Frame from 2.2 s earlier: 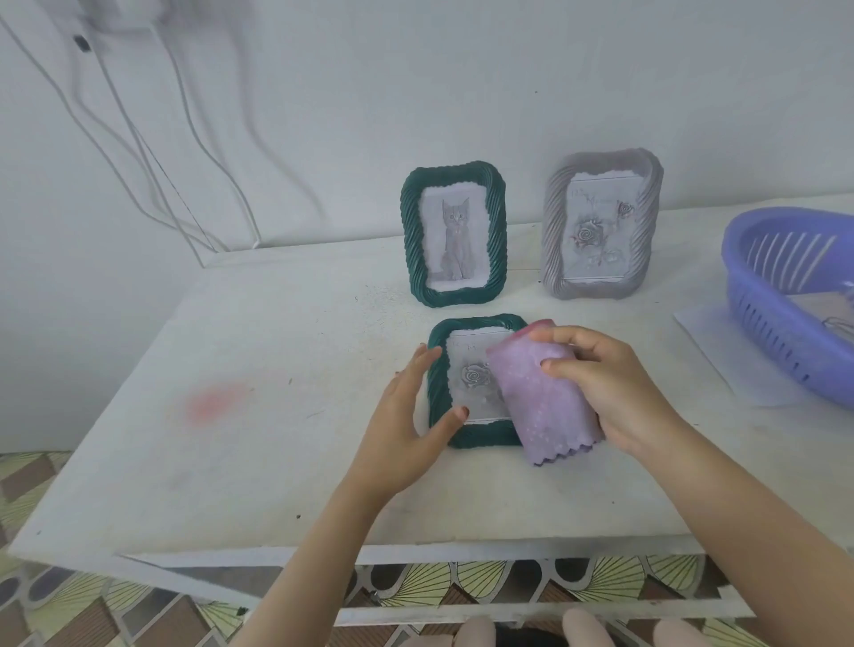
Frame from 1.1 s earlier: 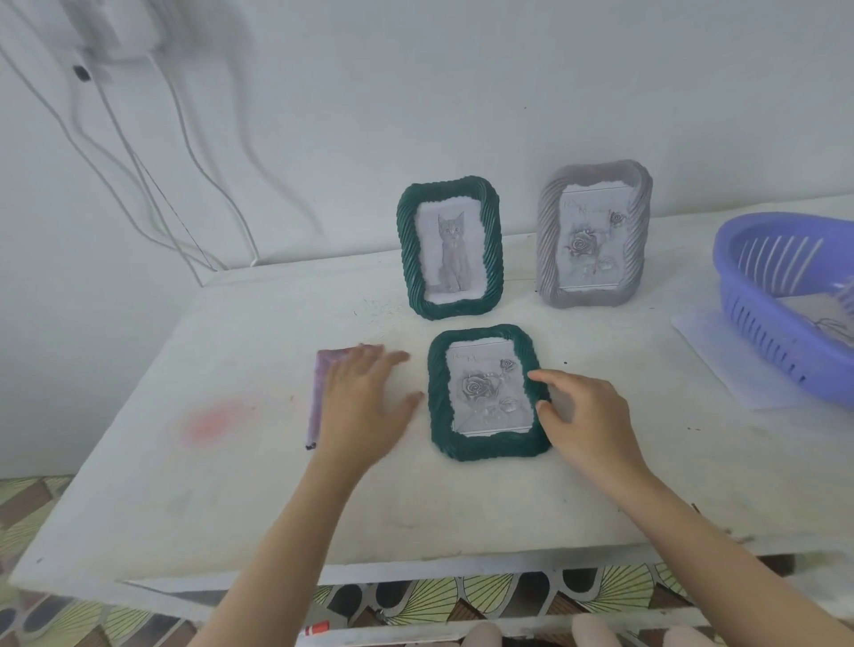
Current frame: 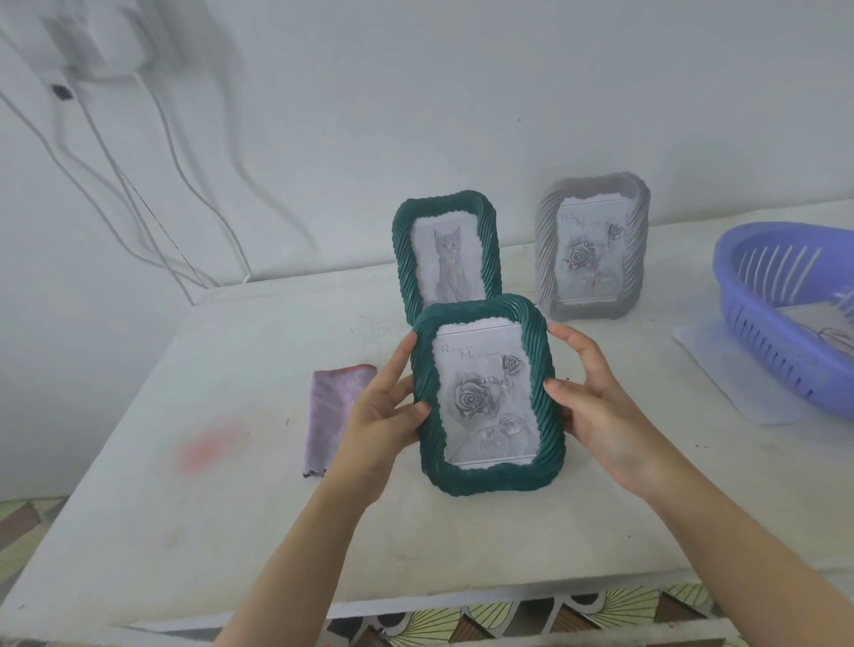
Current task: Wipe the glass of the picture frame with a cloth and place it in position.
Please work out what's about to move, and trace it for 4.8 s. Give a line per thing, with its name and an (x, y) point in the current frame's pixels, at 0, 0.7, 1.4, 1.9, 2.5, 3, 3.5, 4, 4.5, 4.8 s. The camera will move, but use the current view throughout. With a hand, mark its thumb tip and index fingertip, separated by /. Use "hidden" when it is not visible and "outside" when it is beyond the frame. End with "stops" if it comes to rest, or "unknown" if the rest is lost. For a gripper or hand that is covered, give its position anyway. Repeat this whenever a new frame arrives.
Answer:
green picture frame with rose drawing: (487, 395) (527, 343) (456, 336) (348, 310) (302, 283) (302, 280) (307, 291) stops
left hand: (429, 408)/(420, 337) (465, 362)/(451, 289) (403, 367)/(372, 292) (294, 343)/(276, 268) (253, 304)/(240, 244) (262, 305)/(245, 247) (265, 319)/(248, 259) (265, 306)/(248, 246) (267, 307)/(250, 250) (273, 303)/(260, 245)
right hand: (541, 382)/(538, 326) (588, 285)/(573, 240) (523, 255)/(489, 231) (389, 222)/(366, 209) (333, 228)/(319, 221) (323, 220)/(323, 206) (325, 234)/(321, 223) (337, 234)/(325, 214) (335, 238)/(339, 217) (391, 287)/(382, 255)

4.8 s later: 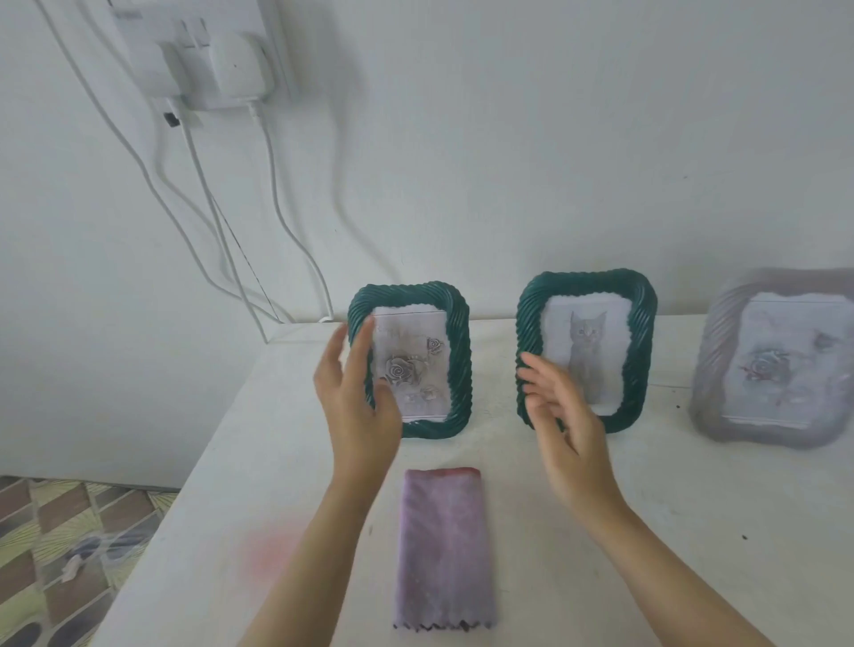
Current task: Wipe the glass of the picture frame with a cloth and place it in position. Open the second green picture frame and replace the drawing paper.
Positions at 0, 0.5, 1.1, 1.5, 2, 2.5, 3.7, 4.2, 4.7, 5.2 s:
green twisted picture frame: (587, 350) (592, 356) (673, 426) (803, 518) (788, 606) (719, 601) (733, 609) stops
brown cardboard frame backing: hidden hidden hidden (823, 500) (774, 594) (707, 588) (723, 600) stops
white paper with cat drawing: (586, 351) (592, 357) (669, 425) (782, 522) hidden hidden hidden hidden hidden hidden
left hand: (372, 386)/(367, 319) (537, 412)/(529, 342) (581, 494)/(568, 411) (733, 440)/(642, 391) (630, 522)/(667, 490) (615, 520)/(603, 466) outside/(632, 477) outside/(635, 484) outside/(623, 470) outside/(686, 591)
right hand: (527, 395)/(520, 352) (638, 389)/(666, 330) (755, 446)/(778, 390) (818, 535)/outside (835, 566)/(815, 494) (788, 590)/(777, 509) outside/(726, 482) outside/(715, 473) outside/(715, 474) outside/(813, 603)

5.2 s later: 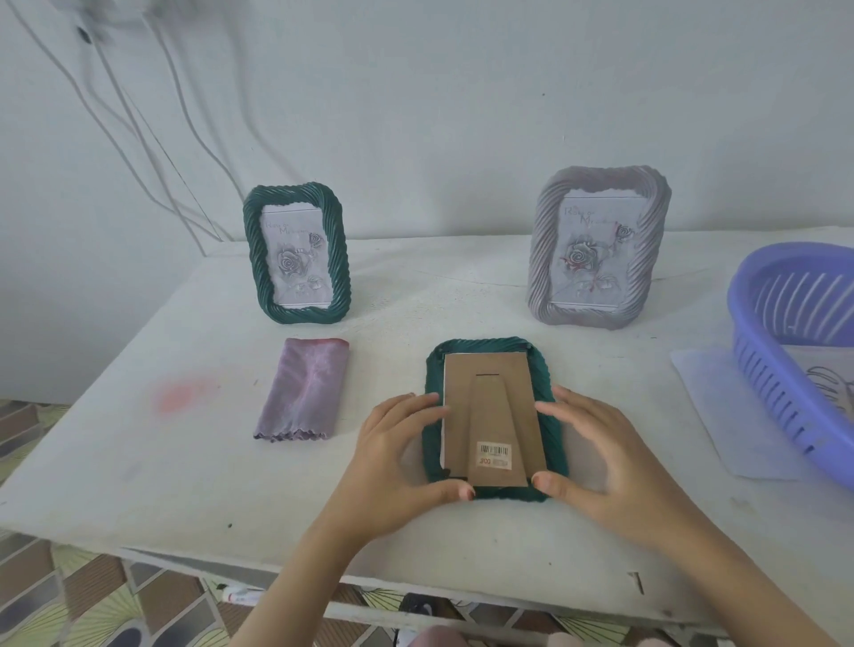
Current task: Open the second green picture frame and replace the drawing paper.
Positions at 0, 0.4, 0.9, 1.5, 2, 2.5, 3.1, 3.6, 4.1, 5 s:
brown cardboard frame backing: (491, 416) (491, 416) (491, 416) (491, 416) (492, 417) (497, 406) (488, 406) (489, 407) (439, 344) (414, 318)
left hand: (478, 489)/(454, 403) (468, 500)/(460, 464) (467, 499)/(460, 481) (460, 480)/(463, 457) (487, 477)/(452, 385) (494, 482)/(470, 381) (492, 475)/(461, 373) (483, 466)/(477, 402) (417, 379)/(425, 333) (395, 330)/(403, 307)
right hand: (539, 479)/(531, 402) (547, 500)/(537, 464) (544, 504)/(533, 484) (544, 501)/(525, 486) (527, 433)/(525, 387) (547, 418)/(532, 397) (538, 435)/(524, 415) (534, 420)/(521, 403) (541, 434)/(529, 407) (546, 447)/(536, 411)

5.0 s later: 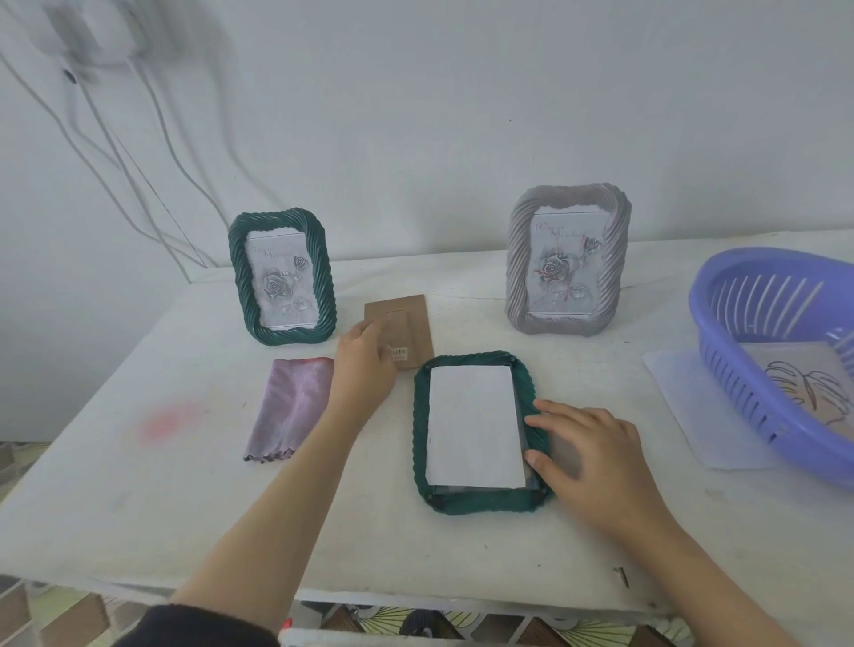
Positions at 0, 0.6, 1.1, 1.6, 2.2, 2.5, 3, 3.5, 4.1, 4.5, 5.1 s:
white paper with cat drawing: (475, 426) (479, 427) (480, 411) (522, 388) (679, 386) (728, 407) (723, 426) stops
paper with monstera leaf drawing: (803, 386) (803, 386) (803, 386) (803, 386) (803, 386) (803, 386) (803, 386) (827, 397) (853, 374) (831, 320) (553, 392)
purple plastic basket: (790, 360) (790, 360) (790, 360) (790, 360) outside outside outside (834, 372) stops
left hand: (380, 346)/(387, 324) (469, 459)/(445, 393) (462, 450)/(452, 398) (475, 406)/(488, 379) (629, 395)/(644, 369) (680, 408)/(684, 380) (710, 432)/(695, 387) (797, 395)/(783, 353) (781, 398)/(787, 359) (773, 298)/(795, 260) (505, 370)/(523, 324)
right hand: (529, 451)/(519, 417) (499, 430)/(506, 395) (518, 422)/(506, 405) (607, 391)/(592, 372) outside/(815, 393) outside/(853, 373) (822, 438)/(787, 414) outside/(852, 372) outside (828, 334)/outside (589, 404)/(596, 380)

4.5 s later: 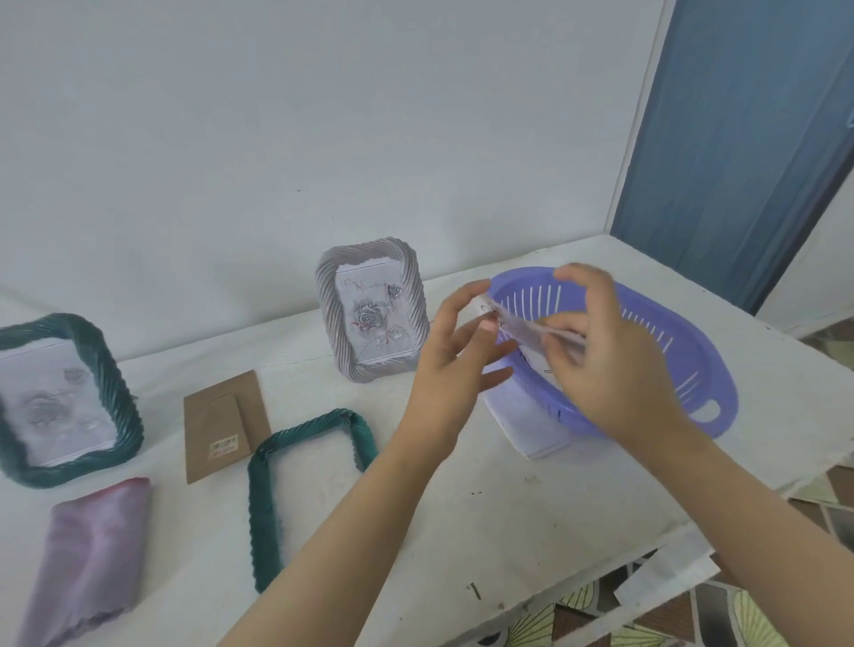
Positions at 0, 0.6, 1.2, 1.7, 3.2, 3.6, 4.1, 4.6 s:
brown cardboard frame backing: (226, 424) (226, 424) (226, 424) (226, 424) (203, 392) (286, 455) (317, 491) (320, 500)
paper with monstera leaf drawing: (531, 327) (354, 449) (301, 510) (292, 516) (232, 565) (232, 565) hidden hidden
left hand: (497, 318)/(500, 287) (326, 432)/(330, 384) (285, 481)/(281, 462) (285, 503)/(272, 474) (205, 423)/(189, 394) (281, 498)/(267, 466) (293, 601)/(240, 480) (296, 608)/(251, 491)
right hand: (541, 335)/(550, 279) (407, 441)/(403, 417) (353, 493)/(341, 482) (348, 487)/(340, 461) (345, 462)/(334, 440) (335, 423)/(328, 389) (350, 460)/(333, 433) (350, 464)/(334, 445)

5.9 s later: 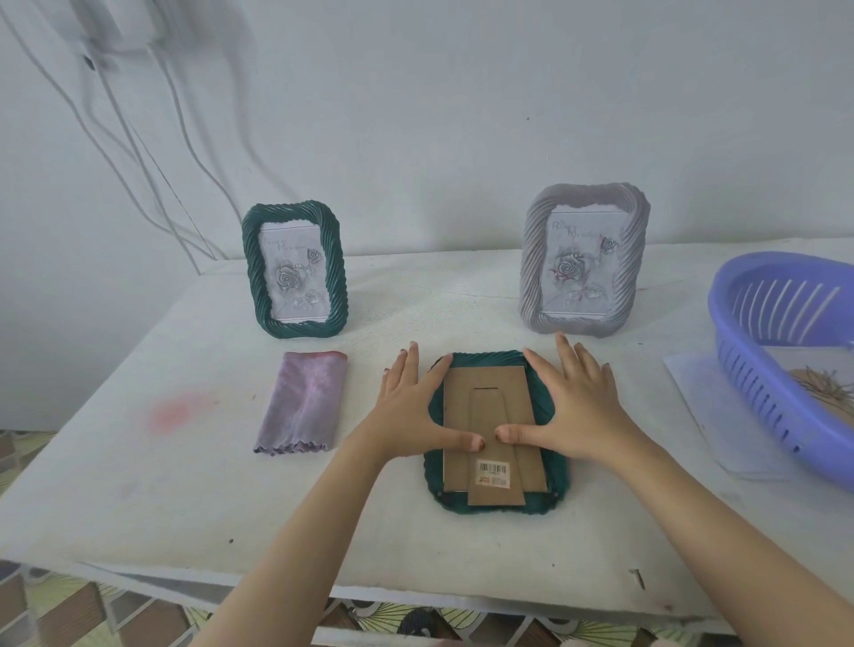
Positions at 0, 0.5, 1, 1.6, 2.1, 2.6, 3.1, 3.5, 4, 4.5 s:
green twisted picture frame: (494, 432) (494, 432) (494, 432) (494, 432) (494, 432) (494, 432) (494, 432) (491, 413) (481, 397) (490, 425)
brown cardboard frame backing: (492, 431) (492, 431) (492, 431) (492, 431) (492, 431) (492, 431) (492, 431) (491, 406) hidden hidden
paper with monstera leaf drawing: hidden hidden hidden hidden hidden hidden hidden hidden (502, 396) (502, 422)
left hand: (482, 441)/(450, 347) (482, 442)/(458, 353) (483, 441)/(461, 366) (478, 461)/(480, 413) (461, 497)/(480, 433) (458, 479)/(468, 441) (467, 460)/(477, 423) (521, 412)/(478, 409) (442, 369)/(458, 381) (417, 400)/(411, 382)
right hand: (497, 431)/(528, 339) (498, 434)/(519, 345) (497, 433)/(512, 353) (531, 464)/(515, 409) (538, 509)/(514, 440) (533, 486)/(512, 440) (538, 480)/(516, 424) (604, 365)/(564, 344) (548, 385)/(536, 351) (544, 436)/(532, 389)

